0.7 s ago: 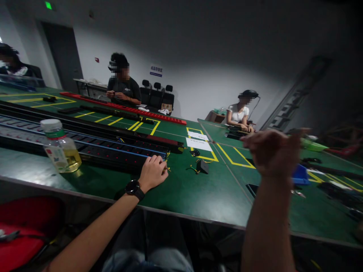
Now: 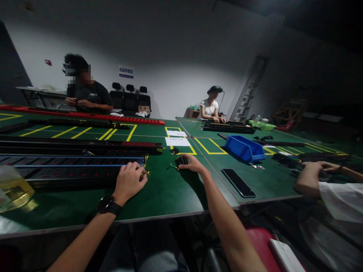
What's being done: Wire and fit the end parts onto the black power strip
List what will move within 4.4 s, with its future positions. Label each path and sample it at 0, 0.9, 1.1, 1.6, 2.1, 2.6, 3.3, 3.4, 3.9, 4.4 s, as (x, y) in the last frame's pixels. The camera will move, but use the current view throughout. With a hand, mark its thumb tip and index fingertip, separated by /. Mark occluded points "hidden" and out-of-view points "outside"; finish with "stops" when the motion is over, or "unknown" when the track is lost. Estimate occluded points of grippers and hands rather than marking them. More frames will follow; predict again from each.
dark square end cap: (184, 160) (184, 158) (184, 159) (184, 159) (190, 154) (197, 159) hidden hidden hidden (198, 163)
black socket module: (179, 162) (179, 162) (179, 162) (179, 162) (179, 162) (179, 162) (183, 160) (182, 160) (183, 161) (172, 160)
right hand: (179, 167)/(178, 155) (181, 162)/(182, 155) (180, 165)/(180, 158) (181, 167)/(180, 157) (186, 158)/(188, 151) (193, 162)/(196, 156) (180, 159)/(184, 157) (178, 161)/(182, 160) (183, 154)/(185, 158) (175, 153)/(177, 160)

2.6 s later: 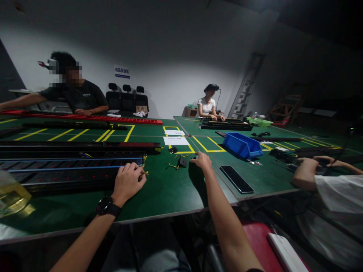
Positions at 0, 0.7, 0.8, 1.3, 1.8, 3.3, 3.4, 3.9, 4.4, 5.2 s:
black socket module: (182, 162) (181, 159) (180, 159) (181, 160) (169, 159) (159, 169) (159, 169) (152, 175) stops
right hand: (191, 160)/(195, 155) (179, 158)/(182, 156) (177, 160)/(181, 159) (182, 153)/(183, 157) (173, 152)/(175, 159) (164, 168)/(161, 167) (163, 169)/(160, 167) (158, 174)/(153, 172) (155, 175)/(150, 170) (152, 177)/(154, 174)

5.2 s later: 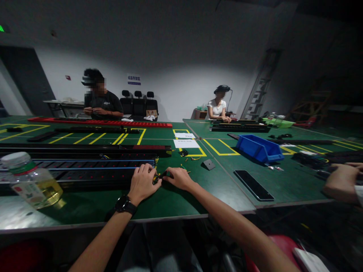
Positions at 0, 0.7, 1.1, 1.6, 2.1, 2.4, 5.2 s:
right hand: (164, 178)/(166, 176) (164, 177)/(167, 176) (164, 176)/(166, 176) (166, 174)/(167, 174) (166, 177)/(165, 173) (162, 176)/(164, 173) (192, 154)/(192, 162)

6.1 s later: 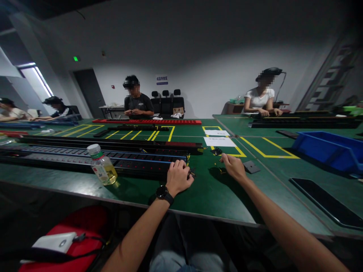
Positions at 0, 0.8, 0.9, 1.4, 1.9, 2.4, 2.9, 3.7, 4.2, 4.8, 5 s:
short yellow-green wire: hidden (218, 165) (218, 164) (218, 165) (218, 164) (219, 165) (217, 166) (205, 158) stops
left hand: (191, 175)/(188, 173) (191, 175)/(188, 173) (190, 175)/(188, 173) (191, 175)/(188, 173) (191, 174)/(188, 173) (190, 174)/(187, 172) (190, 171)/(188, 170) (192, 172)/(193, 169) (207, 170)/(209, 167) (206, 163)/(206, 161) (206, 163)/(206, 159)

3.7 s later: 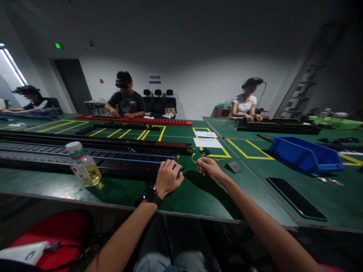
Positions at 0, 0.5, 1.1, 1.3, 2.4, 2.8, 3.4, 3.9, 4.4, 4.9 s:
short yellow-green wire: (194, 159) (197, 159) (194, 161) (194, 161) (192, 158) (179, 154) (177, 159) stops
left hand: (180, 173)/(182, 170) (195, 171)/(197, 168) (194, 164)/(194, 161) (194, 164)/(194, 160) (191, 161)/(191, 163) (177, 150)/(179, 152) (175, 156)/(177, 157) (178, 159)/(178, 161) (177, 160)/(177, 160) (178, 161)/(178, 158)
right hand: (196, 161)/(198, 165) (198, 160)/(198, 162) (196, 163)/(197, 166) (196, 165)/(196, 165) (199, 160)/(195, 158) (201, 155)/(198, 158) stops

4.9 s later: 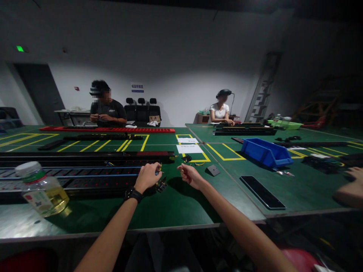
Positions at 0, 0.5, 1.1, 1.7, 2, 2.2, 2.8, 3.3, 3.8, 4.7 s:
dark square end cap: (213, 170) (213, 170) (213, 170) (213, 170) (213, 170) (213, 170) (209, 169) (206, 168) (205, 166) (189, 167)
right hand: (180, 164)/(179, 169) (180, 164)/(178, 169) (180, 164)/(178, 169) (179, 165)/(178, 170) (179, 165)/(178, 170) (179, 165)/(178, 170) (205, 167)/(207, 162) (204, 170)/(208, 163) (201, 159)/(203, 158) (190, 166)/(188, 162)

